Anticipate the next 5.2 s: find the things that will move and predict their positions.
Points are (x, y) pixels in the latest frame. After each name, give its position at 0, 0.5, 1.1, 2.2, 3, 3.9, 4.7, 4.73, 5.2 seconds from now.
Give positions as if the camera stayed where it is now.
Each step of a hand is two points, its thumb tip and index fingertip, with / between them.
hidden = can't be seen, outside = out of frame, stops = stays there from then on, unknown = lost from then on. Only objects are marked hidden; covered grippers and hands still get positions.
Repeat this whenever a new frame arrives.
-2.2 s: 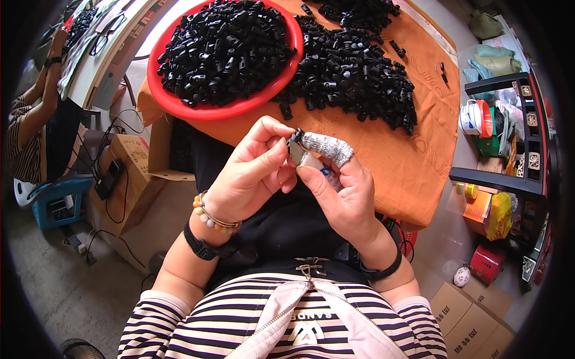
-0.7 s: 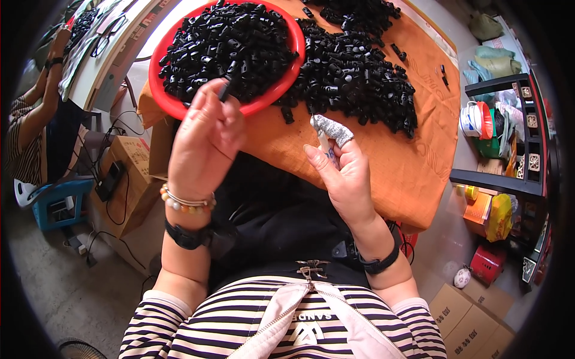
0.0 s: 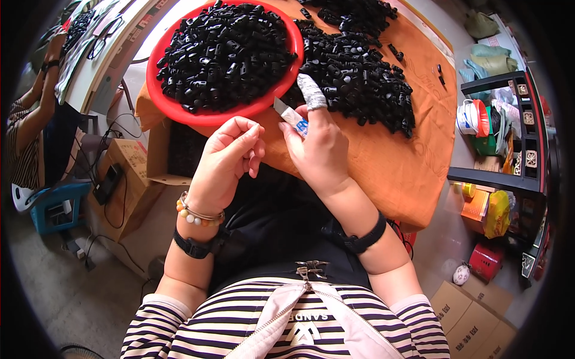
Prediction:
small knife with white and blue wrapped handle: (293, 118) (310, 144) (327, 152) (307, 161) (304, 171) (303, 171) (302, 171) (302, 172) (306, 166)
small black plastic part: hidden (293, 141) (281, 142) (284, 149) (285, 151) (282, 154) (284, 149) (284, 149) (283, 155)
left hand: (253, 129)/(260, 131) (278, 137)/(283, 131) (269, 132)/(291, 131) (273, 136)/(288, 138) (274, 137)/(282, 144) (271, 139)/(278, 146) (273, 138)/(278, 142) (273, 137)/(278, 142) (275, 140)/(280, 146)
right hand: (289, 122)/(306, 83) (301, 151)/(319, 105) (311, 163)/(323, 124) (311, 166)/(315, 128) (296, 179)/(303, 145) (295, 180)/(299, 150) (295, 180)/(300, 145) (295, 180)/(300, 145) (299, 178)/(303, 148)

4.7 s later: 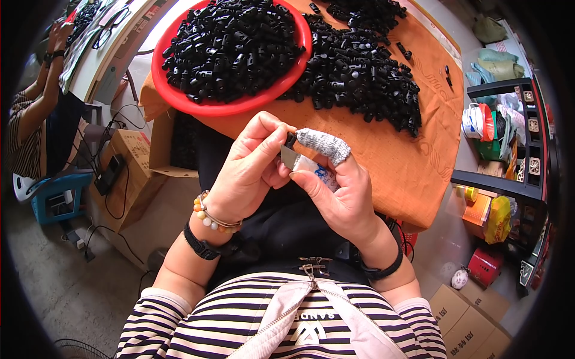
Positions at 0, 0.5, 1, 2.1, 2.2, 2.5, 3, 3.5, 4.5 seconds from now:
small knife with white and blue wrapped handle: (307, 165) (311, 160) (307, 165) (309, 162) (311, 161) (321, 143) (356, 130) (368, 111) (353, 151)
small black plastic part: (289, 142) (288, 147) (289, 143) (285, 149) (285, 149) (299, 155) (237, 76) hidden hidden
left hand: (278, 129)/(283, 134) (281, 132)/(285, 138) (278, 131)/(282, 137) (278, 132)/(289, 137) (278, 133)/(290, 137) (293, 136)/(304, 145) (221, 84)/(239, 63) (272, 110)/(289, 97) (307, 141)/(325, 146)
right hand: (300, 173)/(306, 138) (304, 171)/(308, 141) (300, 175)/(306, 141) (303, 174)/(309, 140) (304, 174)/(309, 139) (309, 152)/(322, 113) (338, 135)/(356, 106) (358, 113)/(380, 86) (335, 165)/(359, 111)

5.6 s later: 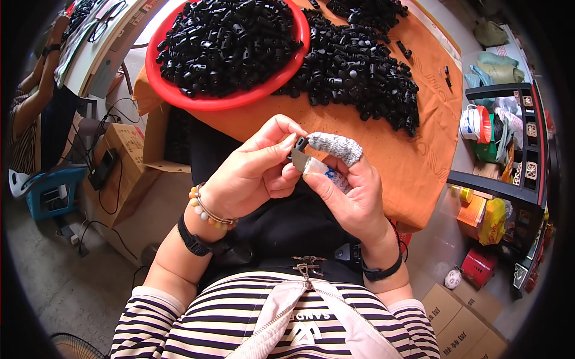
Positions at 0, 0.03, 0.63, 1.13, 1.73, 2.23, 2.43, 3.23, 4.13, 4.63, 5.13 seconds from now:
small knife with white and blue wrapped handle: (316, 167) (316, 167) (317, 164) (313, 169) (312, 167) (317, 158) (332, 145) (358, 131) (383, 122) (352, 147) (357, 145)
small black plastic part: (298, 146) (298, 146) (292, 152) (295, 145) (293, 145) (291, 151) (296, 149) (272, 119) hidden hidden hidden
left hand: (288, 140)/(300, 136) (287, 140)/(299, 136) (285, 139)/(298, 138) (284, 134)/(296, 133) (282, 136)/(292, 131) (284, 137)/(296, 135) (286, 138)/(301, 138) (260, 114)/(274, 100) (300, 137)/(310, 126) (309, 144)/(318, 143) (313, 153)/(316, 143)
right hand: (313, 174)/(316, 143) (313, 175)/(315, 143) (312, 175)/(313, 147) (307, 176)/(312, 142) (309, 173)/(310, 144) (317, 166)/(317, 138) (327, 155)/(332, 120) (342, 129)/(358, 103) (368, 122)/(388, 99) (331, 157)/(340, 132) (334, 153)/(349, 109)

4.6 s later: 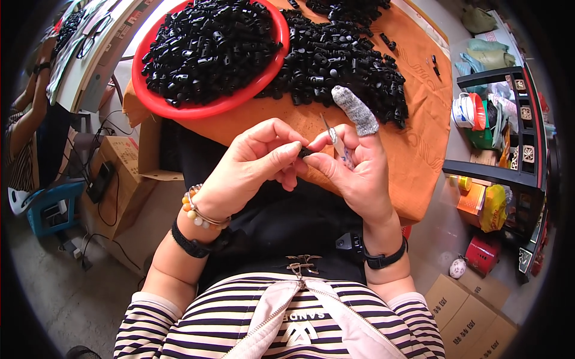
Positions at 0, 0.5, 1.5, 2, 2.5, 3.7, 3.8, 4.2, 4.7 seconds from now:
small knife with white and blue wrapped handle: (338, 144) (342, 141) (305, 161) (303, 161) (302, 162) (301, 162) (301, 160) (311, 142) (317, 133)
small black plastic part: (305, 152) (307, 148) (284, 138) (284, 138) (282, 140) (281, 139) (280, 141) (287, 146) (287, 150)
left hand: (293, 144)/(303, 142) (298, 153)/(301, 143) (270, 127)/(277, 129) (269, 129)/(273, 130) (267, 134)/(269, 135) (267, 132)/(269, 136) (266, 132)/(271, 133) (273, 134)/(278, 138) (275, 136)/(278, 140)
right hand: (317, 156)/(324, 130) (319, 151)/(332, 106) (297, 170)/(302, 140) (293, 171)/(298, 142) (296, 174)/(295, 146) (293, 174)/(296, 146) (296, 171)/(295, 142) (297, 146)/(302, 110) (298, 136)/(305, 104)

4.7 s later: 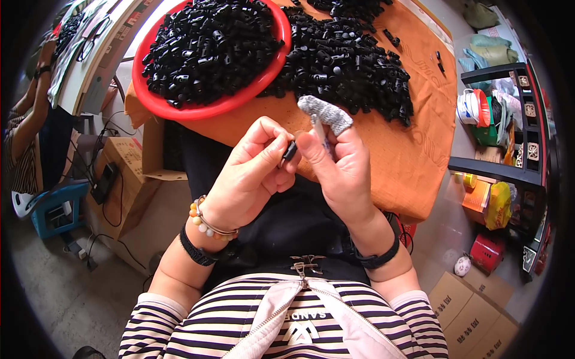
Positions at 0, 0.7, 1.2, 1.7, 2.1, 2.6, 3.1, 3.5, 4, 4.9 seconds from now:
small knife with white and blue wrapped handle: (320, 133) (298, 158) (299, 155) (316, 139) (331, 130) (382, 115) (379, 115) (376, 132) (351, 143) (344, 143)
small black plastic part: (290, 151) (279, 136) (278, 135) (283, 141) (275, 138) hidden hidden hidden hidden hidden
small black plastic part: hidden hidden hidden hidden hidden hidden hidden (349, 123) (298, 133) (304, 148)
left hand: (278, 136)/(281, 140) (264, 129)/(268, 131) (263, 129)/(266, 132) (269, 131)/(273, 134) (260, 129)/(268, 129) (162, 63)/(178, 34) (177, 68)/(193, 44) (311, 134)/(320, 127) (288, 123)/(315, 120) (295, 137)/(310, 139)
right hand: (301, 137)/(308, 103) (290, 167)/(296, 138) (291, 167)/(294, 140) (307, 147)/(310, 110) (313, 136)/(320, 105) (371, 117)/(384, 98) (369, 119)/(384, 103) (357, 132)/(379, 103) (329, 144)/(344, 109) (323, 148)/(327, 111)

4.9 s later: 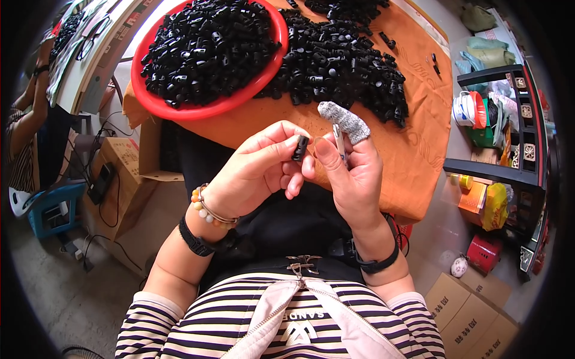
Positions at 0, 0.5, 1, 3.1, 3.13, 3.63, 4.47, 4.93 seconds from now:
small knife with white and blue wrapped handle: (340, 143) (309, 161) (307, 162) (303, 169) stops
small black plastic part: (300, 148) (286, 137) (286, 139) (281, 146) stops
left hand: (291, 137)/(306, 139) (276, 130)/(293, 127) (275, 129)/(293, 132) (269, 133)/(284, 142) (269, 133)/(285, 142) (268, 135)/(284, 141) (269, 135)/(284, 139) (262, 132)/(281, 133)
right hand: (319, 148)/(323, 112) (302, 169)/(306, 133) (299, 170)/(306, 135) (296, 181)/(300, 144) stops

